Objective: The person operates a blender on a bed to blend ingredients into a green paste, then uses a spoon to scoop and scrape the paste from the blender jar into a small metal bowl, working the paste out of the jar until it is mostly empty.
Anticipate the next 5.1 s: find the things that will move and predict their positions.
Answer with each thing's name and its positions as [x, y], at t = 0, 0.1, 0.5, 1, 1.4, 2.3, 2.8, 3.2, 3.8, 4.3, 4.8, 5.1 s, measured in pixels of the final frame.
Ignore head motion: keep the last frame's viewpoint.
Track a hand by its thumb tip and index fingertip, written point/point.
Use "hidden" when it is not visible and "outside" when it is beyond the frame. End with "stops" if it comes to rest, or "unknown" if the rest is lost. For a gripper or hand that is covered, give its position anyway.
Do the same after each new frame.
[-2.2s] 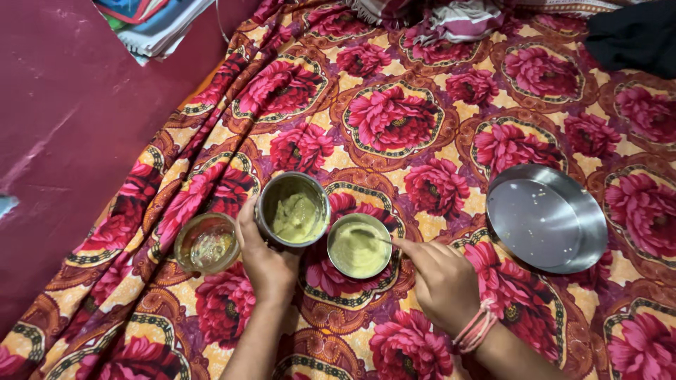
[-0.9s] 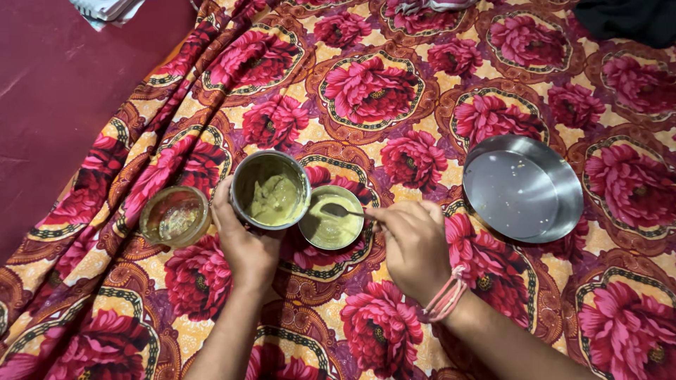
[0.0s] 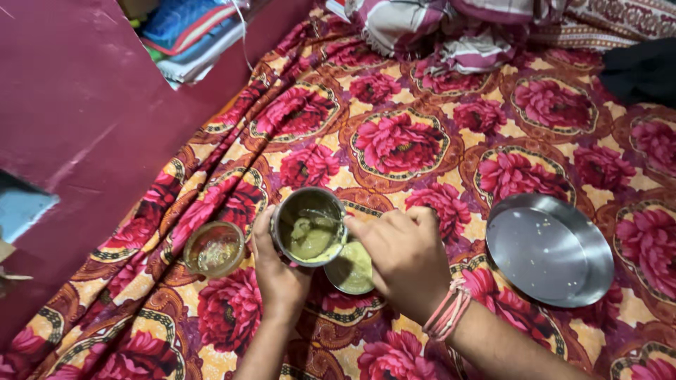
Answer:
steel blender jar: [308, 227] [310, 226] [312, 221] [313, 216] [317, 225] [293, 239] [298, 233] [291, 238] [283, 240] [288, 239] [294, 236] [288, 235]
metal spoon: [338, 221] [336, 213] [342, 205] [334, 226] [347, 238] [380, 238] [301, 221] [287, 257] [286, 264] [303, 253] [315, 234] [317, 249]
left hand: [313, 238]/[271, 208] [314, 238]/[271, 205] [322, 238]/[277, 195] [312, 251]/[277, 194] [316, 250]/[282, 203] [259, 239]/[274, 225] [320, 258]/[273, 221] [313, 259]/[268, 219] [302, 262]/[262, 219] [301, 259]/[257, 217] [283, 260]/[259, 212] [285, 260]/[252, 217]
right hand: [367, 249]/[350, 220] [363, 247]/[348, 218] [371, 233]/[353, 203] [353, 247]/[348, 228] [375, 239]/[357, 236] [412, 259]/[395, 238] [321, 247]/[309, 224] [323, 274]/[298, 255] [317, 273]/[294, 256] [336, 270]/[313, 250] [338, 251]/[324, 226] [348, 263]/[327, 243]

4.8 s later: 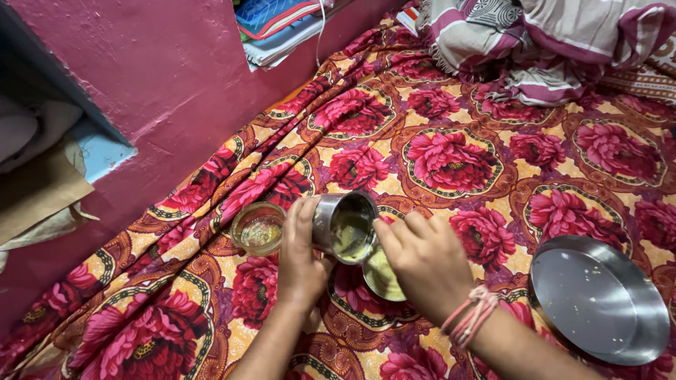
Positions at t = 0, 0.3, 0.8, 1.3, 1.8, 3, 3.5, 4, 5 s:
metal spoon: [371, 227] [367, 243] [362, 253] [415, 250] [420, 240] [365, 262] [420, 254] [427, 264] [427, 275]
left hand: [327, 248]/[318, 195] [330, 248]/[312, 198] [327, 249]/[307, 203] [344, 249]/[303, 209] [341, 253]/[310, 211] [333, 256]/[314, 211] [347, 247]/[309, 206] stops
right hand: [391, 248]/[381, 220] [396, 263]/[378, 239] [386, 265]/[369, 253] [448, 266]/[435, 249] [459, 282]/[441, 247] [391, 274]/[373, 263] [459, 278]/[438, 255] [460, 291]/[445, 265] [467, 314]/[457, 285]

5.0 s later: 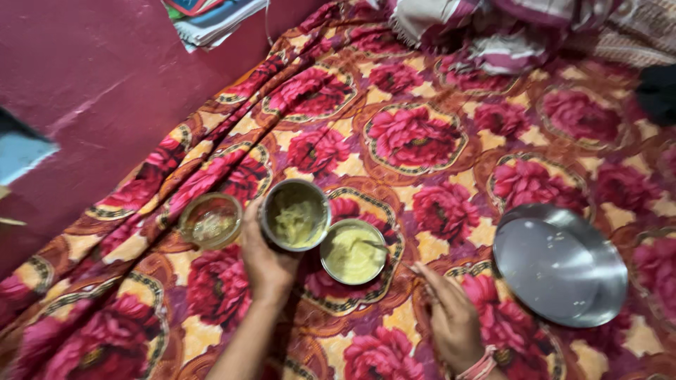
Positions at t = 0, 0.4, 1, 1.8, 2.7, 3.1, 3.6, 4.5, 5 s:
steel blender jar: [295, 215] [304, 212] [307, 210] [313, 202] [315, 199] [316, 196] [318, 199] [321, 210] [304, 209]
metal spoon: [393, 254] [390, 269] [349, 216] [327, 203] [339, 214] [339, 212] [335, 181] [340, 235] [369, 227]
left hand: [310, 233]/[265, 197] [320, 230]/[272, 195] [315, 223]/[277, 190] [324, 220]/[279, 180] [325, 218]/[280, 178] [327, 213]/[281, 173] [329, 216]/[283, 175] [301, 233]/[288, 184] [314, 224]/[268, 191]
right hand: [434, 290]/[422, 262] [426, 302]/[413, 276] [391, 250]/[376, 223] [359, 249]/[345, 207] [372, 247]/[354, 215] [371, 242]/[355, 213] [362, 215]/[351, 184] [361, 251]/[344, 234] [398, 244]/[383, 226]

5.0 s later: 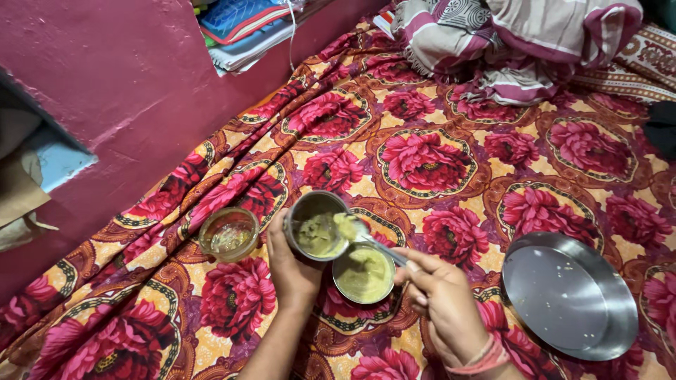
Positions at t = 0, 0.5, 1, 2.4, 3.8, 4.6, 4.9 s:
steel blender jar: [318, 226] [313, 227] [330, 228] [376, 218] [380, 215] [371, 191] [356, 185]
metal spoon: [380, 247] [389, 260] [348, 219] [410, 238] [400, 253] [427, 219] [418, 214]
left hand: [326, 241]/[285, 207] [321, 243]/[282, 208] [332, 243]/[299, 203] [352, 217]/[369, 189] [356, 214]/[377, 183] [372, 221]/[361, 166] [361, 223]/[345, 169]
right hand: [409, 264]/[394, 246] [430, 294]/[411, 261] [371, 252]/[359, 220] [449, 275]/[425, 246] [436, 291]/[414, 255] [454, 244]/[442, 227] [447, 241]/[438, 225]

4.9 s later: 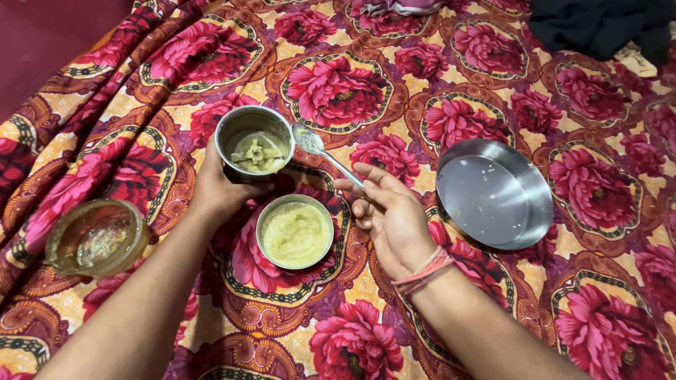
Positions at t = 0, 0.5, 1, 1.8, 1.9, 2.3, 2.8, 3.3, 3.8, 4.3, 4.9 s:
steel blender jar: [255, 144] [252, 143] [252, 143] [312, 133] [322, 142] [332, 150] [330, 156] [330, 159] [325, 162] [316, 158] [314, 162]
metal spoon: [333, 161] [243, 167] [159, 136] [248, 95] [260, 100] [302, 144] [305, 169] [303, 182] [300, 187] [293, 187] [268, 197]
left hand: [274, 188]/[237, 128] [237, 196]/[260, 199] [181, 158]/[199, 159] [251, 128]/[268, 131] [257, 133]/[264, 141] [279, 191]/[282, 175] [282, 214]/[280, 182] [282, 223]/[279, 192] [275, 224]/[275, 197] [270, 233]/[272, 199] [243, 247]/[247, 208]
right hand: [370, 183]/[357, 168] [298, 179]/[298, 174] [325, 143]/[319, 146] [327, 97]/[294, 114] [341, 103]/[311, 115] [359, 116]/[334, 124] [358, 120]/[330, 128] [358, 122]/[332, 128] [350, 120]/[332, 125] [340, 127]/[325, 124] [334, 145]/[331, 123]

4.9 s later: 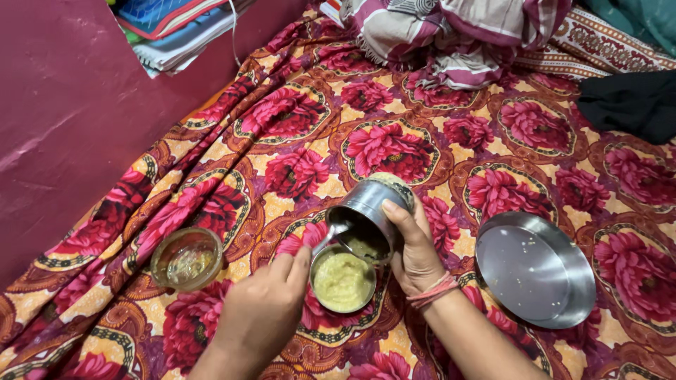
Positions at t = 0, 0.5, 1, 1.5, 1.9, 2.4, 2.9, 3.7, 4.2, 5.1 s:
steel blender jar: [370, 217] [369, 228] [365, 231] [366, 234] [368, 237] [365, 243] [358, 235] [369, 231] [388, 237] [389, 234]
metal spoon: [324, 242] [328, 255] [331, 271] [332, 276] [356, 294] [333, 285] [327, 289] [329, 291] [311, 286] [269, 276]
left hand: [297, 283]/[305, 248] [309, 287]/[308, 278] [300, 291]/[312, 272] [294, 306]/[309, 276] [343, 325]/[345, 308] [317, 332]/[316, 297] [299, 324]/[311, 292] [298, 333]/[306, 295] [295, 318]/[288, 316] [270, 308]/[267, 309]
right hand: [389, 205]/[386, 183] [390, 212]/[383, 196] [385, 216]/[382, 199] [384, 219]/[387, 201] [387, 222]/[394, 208] [380, 228]/[388, 210] [370, 223]/[380, 207] [383, 215]/[392, 205] [419, 208]/[395, 209] [419, 202]/[395, 204]

